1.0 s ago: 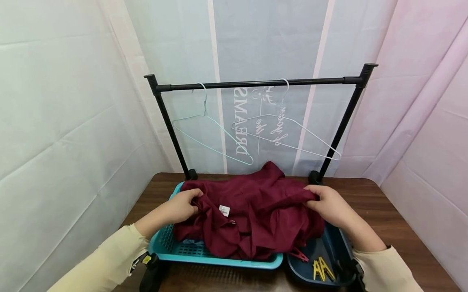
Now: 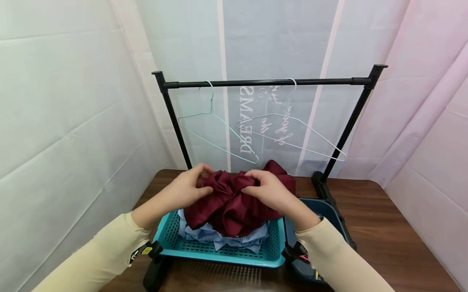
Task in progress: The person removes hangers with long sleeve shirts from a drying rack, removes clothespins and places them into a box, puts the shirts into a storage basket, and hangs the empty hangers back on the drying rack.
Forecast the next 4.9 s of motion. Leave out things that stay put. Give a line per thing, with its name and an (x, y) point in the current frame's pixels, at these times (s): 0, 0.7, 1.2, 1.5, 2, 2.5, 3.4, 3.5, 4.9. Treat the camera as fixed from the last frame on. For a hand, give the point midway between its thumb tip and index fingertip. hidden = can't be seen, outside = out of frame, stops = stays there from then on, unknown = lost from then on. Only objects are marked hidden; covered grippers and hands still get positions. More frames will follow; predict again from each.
left hand: (215, 182) (225, 218) (222, 229) (224, 228) (223, 208) (215, 184) (200, 176) (200, 177) (196, 155)
right hand: (244, 187) (230, 212) (235, 227) (235, 229) (234, 215) (255, 190) (282, 177) (281, 178) (275, 156)

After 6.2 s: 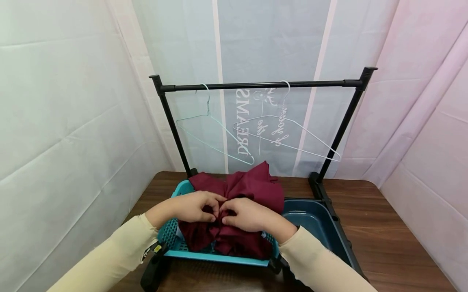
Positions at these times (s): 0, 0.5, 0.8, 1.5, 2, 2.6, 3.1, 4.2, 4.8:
maroon long sleeve shirt: (231, 208) (227, 211) (228, 211) (229, 212) (230, 215) (230, 215) (230, 215) (229, 223) (228, 223)
left hand: (217, 221) (215, 226) (217, 229) (218, 231) (221, 223) (210, 187) (206, 185) (222, 215) (227, 230)
right hand: (224, 219) (230, 225) (238, 229) (247, 224) (243, 226) (262, 169) (262, 182) (242, 235) (242, 239)

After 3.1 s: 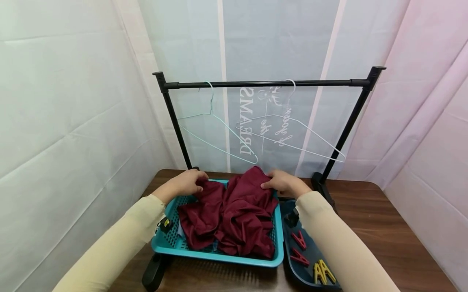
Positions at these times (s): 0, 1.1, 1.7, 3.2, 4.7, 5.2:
maroon long sleeve shirt: (232, 215) (231, 223) stops
left hand: (208, 185) (224, 216) (228, 231) (221, 233) (224, 226) (220, 212)
right hand: (265, 183) (244, 236) (244, 240) (250, 252) (254, 249) (253, 228)

